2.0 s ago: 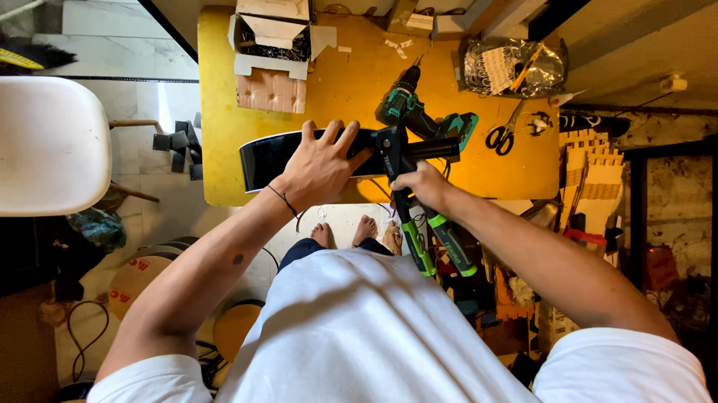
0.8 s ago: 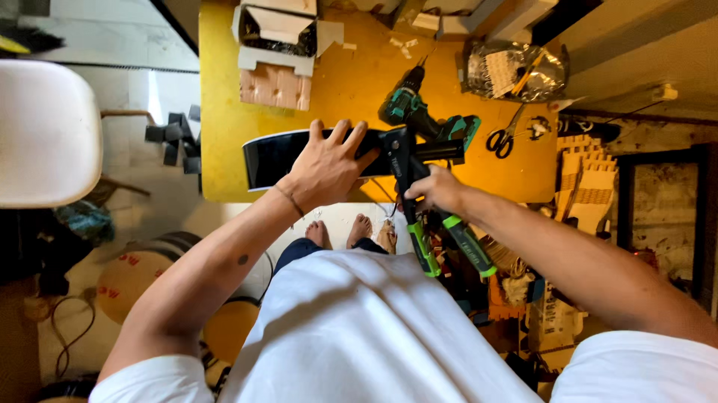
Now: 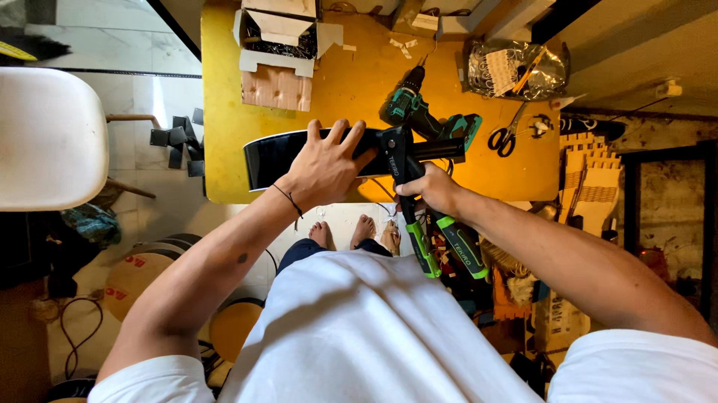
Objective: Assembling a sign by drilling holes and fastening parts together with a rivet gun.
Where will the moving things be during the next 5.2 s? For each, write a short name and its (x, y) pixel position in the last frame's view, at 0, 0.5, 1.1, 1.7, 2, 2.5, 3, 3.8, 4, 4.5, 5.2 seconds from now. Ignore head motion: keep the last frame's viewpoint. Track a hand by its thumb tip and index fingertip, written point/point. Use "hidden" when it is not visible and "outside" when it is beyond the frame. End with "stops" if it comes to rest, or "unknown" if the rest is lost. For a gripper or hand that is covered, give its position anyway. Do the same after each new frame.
black and green rivet gun: (420, 196) (418, 197) (441, 173) (537, 158) (499, 163) (491, 158) (525, 150) stops
teal cordless drill: (422, 115) (422, 115) (422, 115) (422, 115) (422, 115) (422, 115) (422, 115) (422, 115) (422, 115) (427, 117) (539, 97)
round black sign with mounting arm: (323, 156) (323, 157) (331, 157) (328, 156) (334, 156) (343, 155) stops
left hand: (362, 177)/(372, 151) (362, 179)/(372, 154) (365, 179)/(377, 151) (360, 181)/(373, 151) (357, 181)/(364, 156) (359, 179)/(371, 154) (353, 181)/(364, 141) (350, 183)/(367, 136) (356, 180)/(369, 148) (362, 180)/(374, 154) (358, 178)/(387, 146)
right hand: (391, 195)/(395, 187) (388, 194)/(394, 185) (411, 164)/(419, 166) (510, 152)/(522, 137) (492, 149)/(516, 143) (474, 144)/(510, 142) (492, 149)/(481, 149) (399, 211)/(393, 217) (505, 112)/(508, 102) (416, 126)/(422, 93) (524, 99)/(541, 70)

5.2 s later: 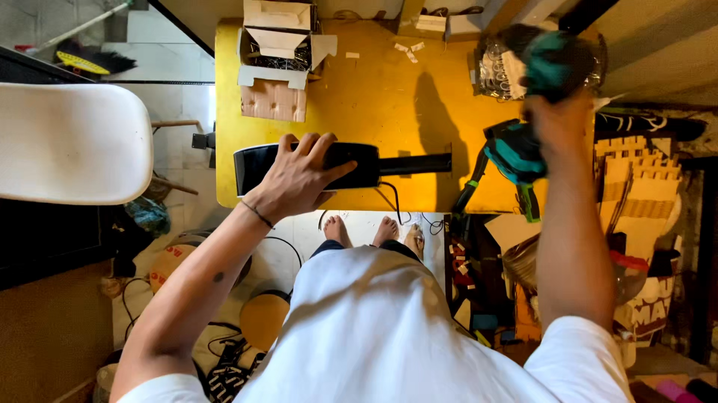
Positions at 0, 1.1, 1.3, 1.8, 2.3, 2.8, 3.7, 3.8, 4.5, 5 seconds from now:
teal cordless drill: (541, 103) (455, 198) (456, 198) (461, 194) stops
right hand: (525, 106)/(547, 72) (445, 214)/(447, 216) (442, 217)/(447, 222) (448, 208)/(447, 199) (452, 205)/(447, 192) (452, 206)/(445, 194) (449, 206)/(446, 199) stops

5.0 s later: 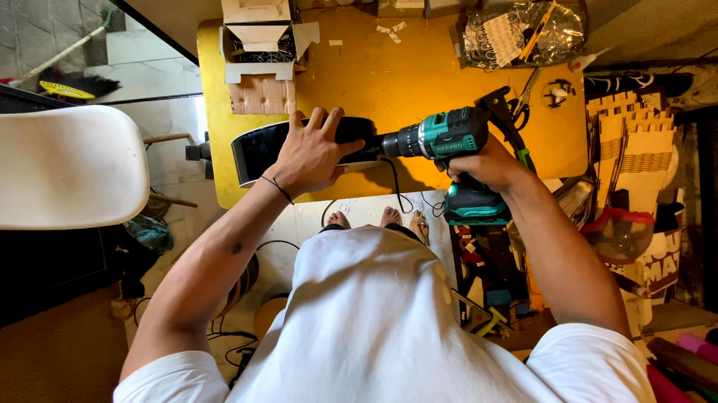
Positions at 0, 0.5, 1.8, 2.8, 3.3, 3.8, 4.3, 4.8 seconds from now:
teal cordless drill: (460, 154) (460, 154) (458, 153) (433, 92) (416, 95) stops
round black sign with mounting arm: (309, 147) (309, 147) (309, 149) (303, 148) (298, 141) (299, 135) stops
small white tape strip: hidden hidden hidden hidden hidden hidden (396, 39) (409, 24)
left hand: (343, 170)/(363, 142) (343, 169)/(363, 142) (343, 170)/(361, 146) (326, 153)/(326, 136) (319, 138)/(314, 137) (321, 133)/(316, 120) (314, 128)/(308, 111) (317, 122)/(312, 111)
right hand: (449, 172)/(446, 166) (449, 172)/(445, 168) (443, 180)/(446, 173) (421, 105)/(422, 71) (412, 110)/(397, 80) (404, 45)/(397, 38) (399, 35)/(400, 32) (414, 24)/(415, 21)

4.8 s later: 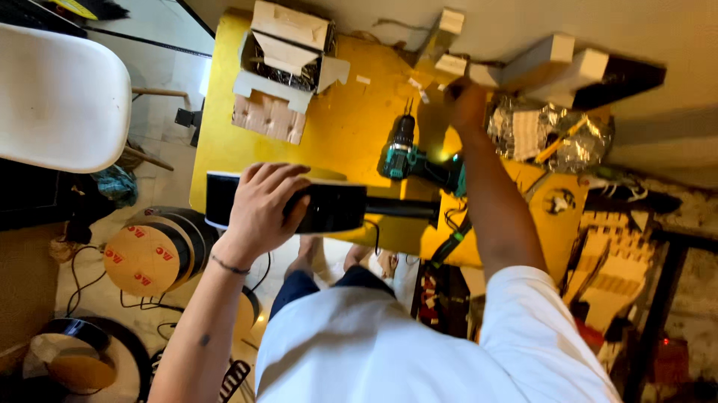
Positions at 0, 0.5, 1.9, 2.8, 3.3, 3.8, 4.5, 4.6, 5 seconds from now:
small white tape strip: (442, 87) (398, 223) (368, 233) hidden hidden hidden hidden hidden hidden
left hand: (313, 195)/(311, 183) (322, 223)/(330, 197) (334, 231)/(353, 192) (333, 231)/(354, 195) (336, 230)/(355, 197) (335, 234)/(360, 195) (335, 234)/(359, 195) (335, 233)/(360, 194) (326, 235)/(348, 192)
right hand: (447, 89)/(449, 86) (402, 229)/(404, 221) (369, 237)/(371, 231) (367, 231)/(368, 224) (367, 227)/(366, 218) (373, 224)/(365, 227) (383, 239)/(378, 239) (376, 231)/(367, 232) (416, 246)/(414, 242)

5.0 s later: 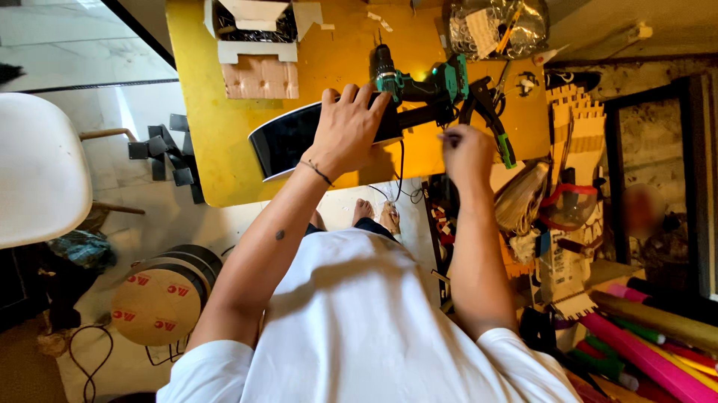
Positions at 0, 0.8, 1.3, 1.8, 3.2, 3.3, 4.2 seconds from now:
round black sign with mounting arm: (329, 133) (310, 139) (295, 143) (291, 143) (336, 144) (335, 144) (330, 145)
left hand: (375, 148)/(384, 95) (337, 165)/(332, 108) (330, 173)/(310, 108) (326, 168)/(305, 106) (343, 172)/(346, 121) (341, 171)/(342, 122) (338, 171)/(337, 121)
right hand: (445, 140)/(442, 137) (363, 79)/(361, 63) (295, 35)/(295, 39) (292, 34)/(289, 34) (380, 141)/(378, 138) stops

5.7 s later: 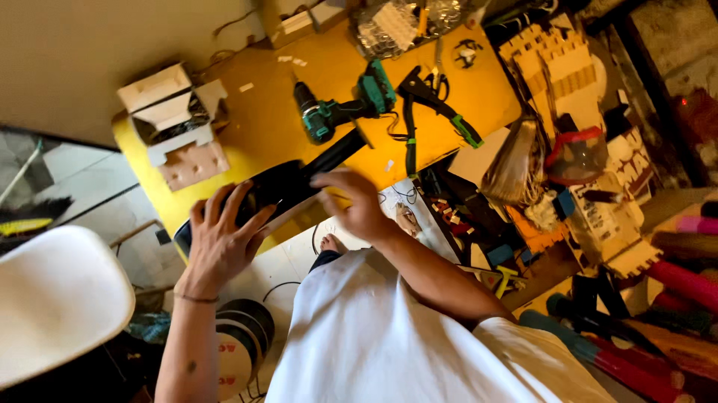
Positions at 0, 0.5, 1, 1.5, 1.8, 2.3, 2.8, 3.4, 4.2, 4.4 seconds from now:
black and green rivet gun: (429, 110) (425, 112) (429, 124) (437, 132) (360, 220) (383, 205) (384, 200) (378, 203) (383, 216) (376, 214)
round black sign with mounting arm: (256, 206) (272, 192) (268, 195) (243, 211) stops
left hand: (268, 227)/(273, 207) (275, 220)/(281, 199) (277, 219)/(285, 196) (274, 223)/(280, 204) (283, 217)/(293, 194) (289, 214)/(299, 192) (287, 211)/(298, 191) (287, 211)/(297, 187) (290, 214)/(285, 172) (290, 214)/(283, 172)
right hand: (320, 191)/(312, 180) (395, 140)/(433, 93) (420, 117)/(434, 99) (433, 155)/(440, 161) (340, 234)/(347, 232) (388, 221)/(361, 197) (396, 217)/(361, 194) (383, 217)/(363, 205) (353, 220)/(360, 220) (353, 216)/(358, 212)

